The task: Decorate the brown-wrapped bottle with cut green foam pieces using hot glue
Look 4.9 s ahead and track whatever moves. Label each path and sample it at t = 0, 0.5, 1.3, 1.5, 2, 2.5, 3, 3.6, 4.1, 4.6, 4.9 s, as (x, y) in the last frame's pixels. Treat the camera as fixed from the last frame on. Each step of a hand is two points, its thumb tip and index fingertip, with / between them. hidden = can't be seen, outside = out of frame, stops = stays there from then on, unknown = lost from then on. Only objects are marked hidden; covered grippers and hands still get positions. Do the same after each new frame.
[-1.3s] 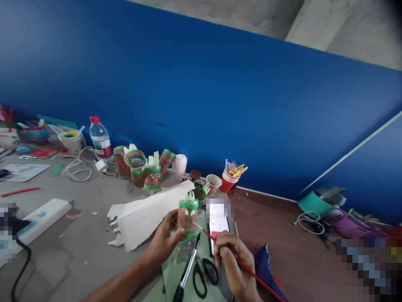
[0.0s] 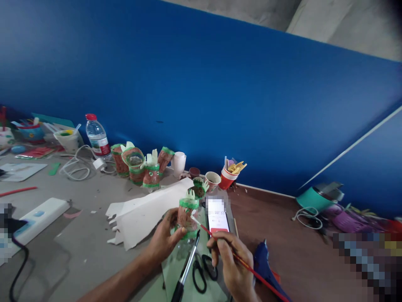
red paintbrush: (239, 259) (238, 261) (238, 261) (239, 261) (240, 262) (239, 261) (243, 262) (241, 261) (249, 260) (259, 263) (260, 263)
right hand: (219, 239)/(212, 238) (216, 241)/(209, 239) (218, 242)/(211, 241) (217, 241)/(211, 241) (218, 241)/(211, 242) (218, 241)/(211, 243) (219, 239)/(213, 242) (219, 240)/(211, 241) (226, 235)/(218, 238) (224, 232)/(217, 238) (224, 230)/(217, 236)

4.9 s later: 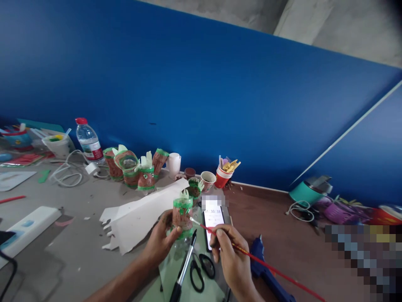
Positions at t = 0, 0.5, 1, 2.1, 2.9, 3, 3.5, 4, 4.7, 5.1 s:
red paintbrush: (254, 258) (254, 257) (255, 257) (258, 256) (258, 255) (256, 254) (255, 251) (253, 249) (257, 251) (258, 255)

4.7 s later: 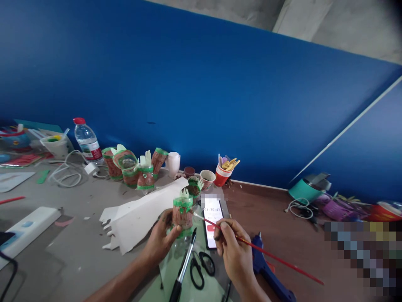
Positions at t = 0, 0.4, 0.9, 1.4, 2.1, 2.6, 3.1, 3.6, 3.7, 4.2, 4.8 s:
red paintbrush: (256, 248) (258, 252) (255, 254) (249, 250) (250, 253) (249, 254) (250, 248) (245, 239) (245, 231) (238, 190) (235, 179)
right hand: (221, 222)/(216, 228) (222, 224)/(215, 229) (218, 226)/(211, 232) (214, 226)/(209, 232) (214, 227)/(208, 232) (213, 228)/(207, 233) (229, 225)/(220, 216) (226, 209)/(221, 200) (225, 205)/(221, 196) (221, 177)/(220, 183) (220, 171)/(220, 179)

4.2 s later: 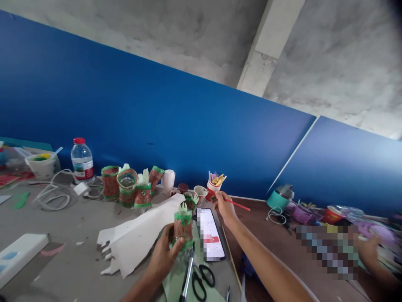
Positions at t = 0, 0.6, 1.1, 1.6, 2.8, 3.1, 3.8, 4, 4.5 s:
red paintbrush: (229, 201) (226, 192) (223, 194) (221, 190) (212, 200) (212, 210) (214, 212) stops
right hand: (216, 190)/(214, 197) (214, 185)/(214, 193) (212, 185)/(211, 192) (205, 182)/(203, 186) (203, 200)/(204, 198) (205, 215)/(204, 204) (206, 224)/(205, 217) (208, 226)/(206, 217) (210, 257)/(203, 246)

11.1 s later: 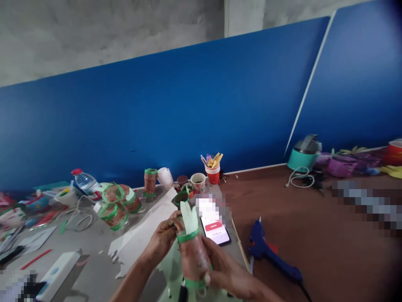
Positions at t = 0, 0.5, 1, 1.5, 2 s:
brown-wrapped bottle with green trim: (194, 256) (201, 236) (180, 224) (175, 218) (177, 220)
left hand: (181, 231)/(180, 234) (197, 253)/(205, 226) (179, 238)/(184, 222) (170, 229)/(177, 217) (172, 233)/(178, 217)
right hand: (211, 282)/(191, 237) (203, 262)/(204, 225) (218, 236)/(216, 218) (213, 246)/(205, 233) (216, 238)/(210, 228)

